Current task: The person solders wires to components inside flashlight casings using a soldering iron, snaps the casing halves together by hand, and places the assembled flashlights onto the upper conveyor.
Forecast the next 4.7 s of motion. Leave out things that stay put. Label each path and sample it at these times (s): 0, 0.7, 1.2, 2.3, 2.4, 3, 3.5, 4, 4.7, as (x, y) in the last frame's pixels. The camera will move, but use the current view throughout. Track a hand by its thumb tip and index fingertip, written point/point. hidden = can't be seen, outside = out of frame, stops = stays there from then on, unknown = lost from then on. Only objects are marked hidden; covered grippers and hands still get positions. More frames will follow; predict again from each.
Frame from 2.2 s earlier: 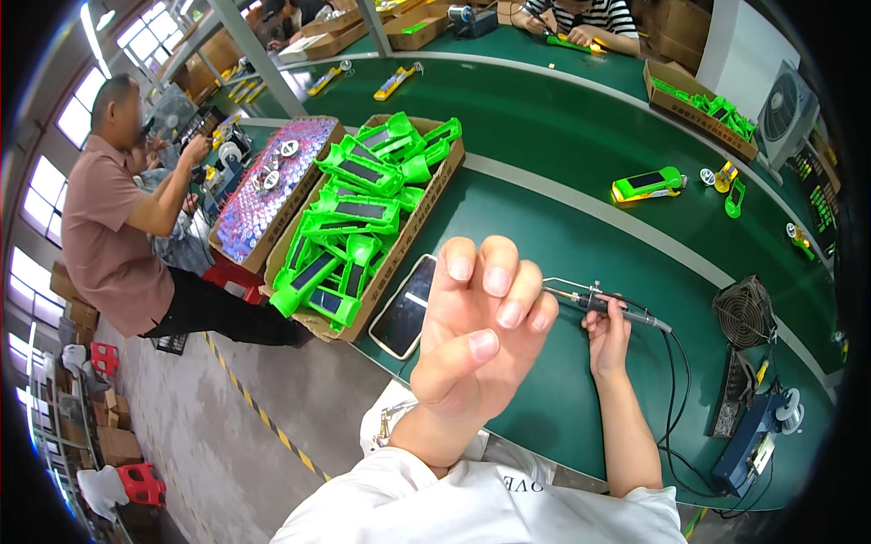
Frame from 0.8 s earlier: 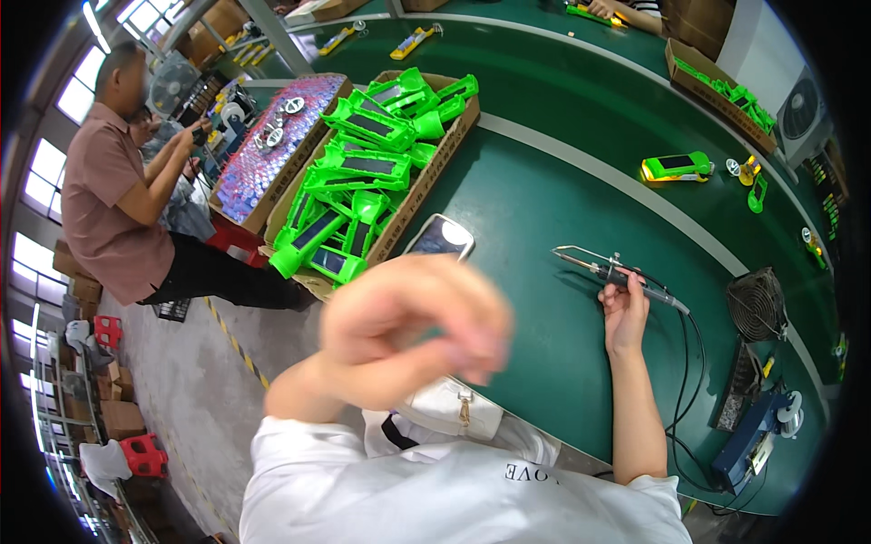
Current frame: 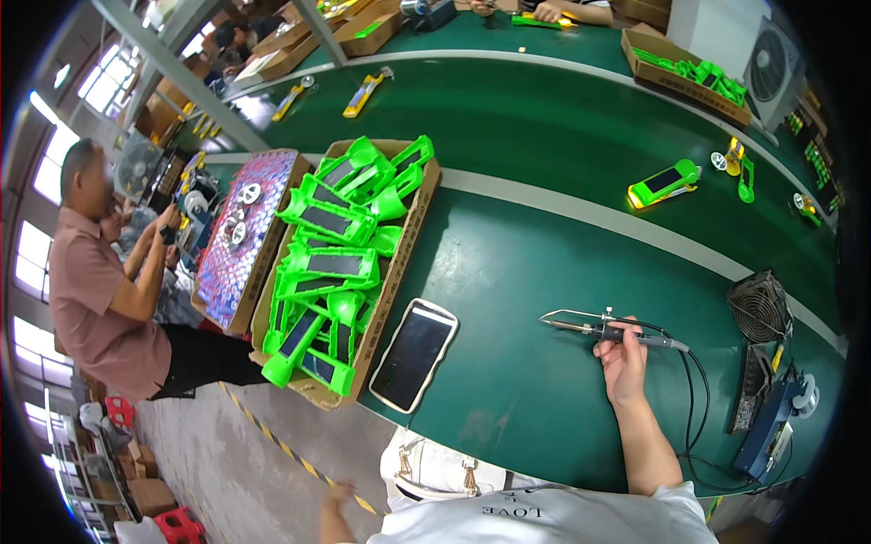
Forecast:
soldering iron with solder feed tube: (616, 333) (630, 338) (661, 363) (647, 355) (645, 348) (735, 385) (701, 362) (709, 362) (686, 363)
yellow flashlight casing with battery and circuit board: (363, 94) (363, 94) (386, 92) (407, 79) (412, 74) (570, 376) (576, 384) stops
left hand: (348, 483)/(349, 483) (249, 272)/(247, 274) (381, 120)/(375, 109) (378, 106)/(383, 102) (381, 101)/(387, 96) (510, 381)/(521, 381) (361, 424)/(356, 433) (381, 445)/(377, 446) (483, 424)/(480, 424)
right hand: (632, 326)/(617, 327) (648, 332)/(635, 329) (679, 360)/(675, 360) (671, 355)/(660, 353) (667, 351)/(654, 348) (753, 405)/(748, 381) (723, 367)/(705, 354) (726, 366)/(709, 356) (703, 365)/(687, 357)

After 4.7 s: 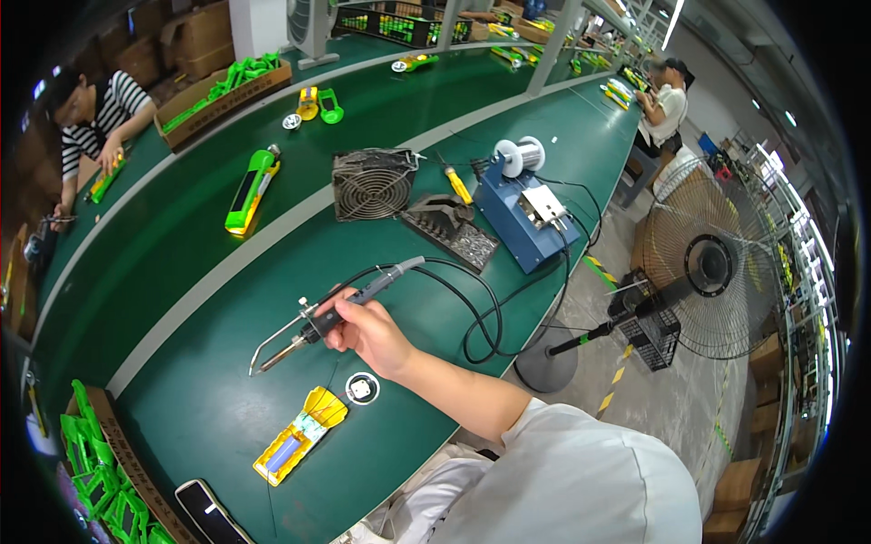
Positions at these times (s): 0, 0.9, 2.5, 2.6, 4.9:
soldering iron with solder feed tube: (327, 321) (381, 300) (388, 407) (388, 408) (381, 411)
left hand: (346, 506)/(348, 507) (335, 540)/(323, 540) (294, 436)/(294, 434) stops
right hand: (341, 301)/(324, 316) (415, 282)/(378, 287) (400, 419)/(397, 387) (401, 419)/(398, 387) (390, 424)/(391, 394)

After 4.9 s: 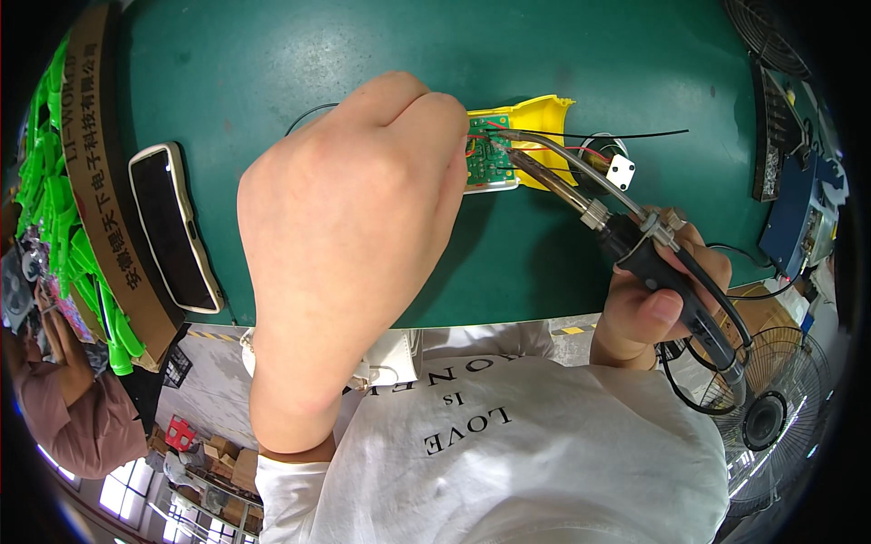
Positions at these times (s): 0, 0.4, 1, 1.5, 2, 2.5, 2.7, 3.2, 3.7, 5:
soldering iron with solder feed tube: (637, 250) (639, 250) (639, 256) (634, 253) (638, 255) (640, 257) (653, 256) (667, 255) (678, 244) (724, 213)
left hand: (422, 137)/(424, 135) (422, 137)/(424, 134) (424, 137)/(427, 134) (422, 136)/(425, 133) (422, 137)/(425, 134) (424, 137)/(426, 135) (423, 139)/(428, 134) (426, 149)/(438, 104) (349, 226)/(328, 201) (426, 179)/(423, 177)
right hand: (663, 318)/(655, 234) (668, 318)/(649, 245) (662, 327)/(667, 252) (661, 321)/(666, 250) (662, 332)/(666, 254) (668, 346)/(673, 263) (682, 332)/(685, 253) (705, 328)/(698, 237) (723, 309)/(700, 237) (744, 244)/(744, 201)

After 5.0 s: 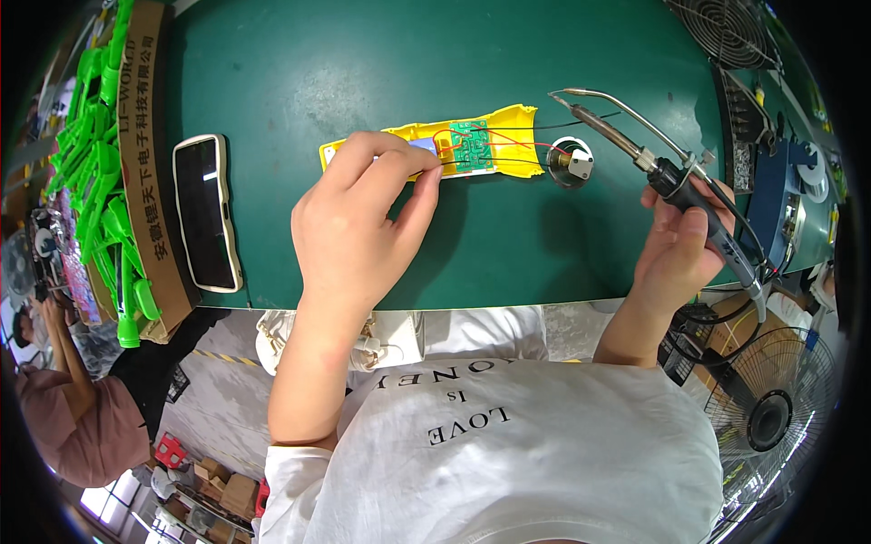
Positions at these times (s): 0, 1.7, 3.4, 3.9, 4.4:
soldering iron with solder feed tube: (675, 185) (613, 194) (615, 188) (616, 188) (642, 191)
right hand: (695, 205)/(695, 174) (624, 198)/(622, 176) (634, 190)/(627, 172) (635, 190)/(626, 171) (666, 195)/(650, 174)

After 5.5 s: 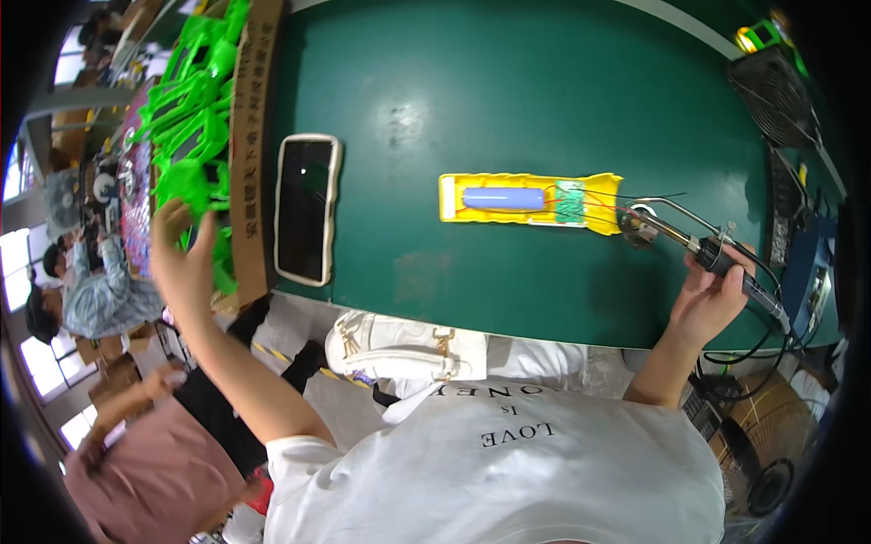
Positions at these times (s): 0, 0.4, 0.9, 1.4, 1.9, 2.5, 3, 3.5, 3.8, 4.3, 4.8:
soldering iron with solder feed tube: (713, 257) (777, 254) (773, 248) (771, 234) (760, 231) (641, 230) (629, 243) (672, 154) (619, 173) (560, 191) (556, 195)
yellow flashlight casing with battery and circuit board: (531, 201) (531, 201) (558, 237) (483, 255) stops
green flashlight casing half with solar panel: hidden (495, 135) (538, 186) (497, 198) stops
left hand: (209, 217)/(180, 200) (488, 153)/(500, 102) (561, 250)/(585, 193) (589, 294)/(608, 252) (496, 248)/(500, 240) (453, 260)/(459, 250) (434, 263)/(436, 250) (453, 230)/(452, 222) (415, 236)/(412, 231) (421, 220)/(418, 214) (420, 216)/(413, 215)
right hand: (737, 270)/(723, 246) (801, 288)/(790, 244) (795, 272)/(784, 237) (794, 256)/(778, 224) (784, 249)/(767, 217) (661, 239)/(646, 217) (669, 260)/(645, 225) (720, 163)/(674, 126) (641, 164)/(621, 149) (569, 186)/(561, 176) unknown

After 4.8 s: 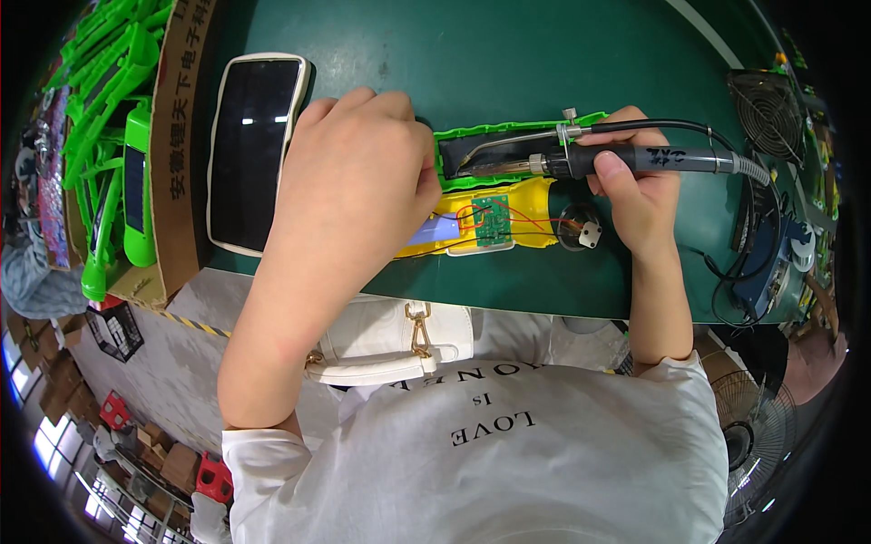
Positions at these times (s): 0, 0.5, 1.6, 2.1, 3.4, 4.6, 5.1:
soldering iron with solder feed tube: (590, 158) (584, 160) (748, 126) (736, 129) (580, 164) (578, 163) hidden

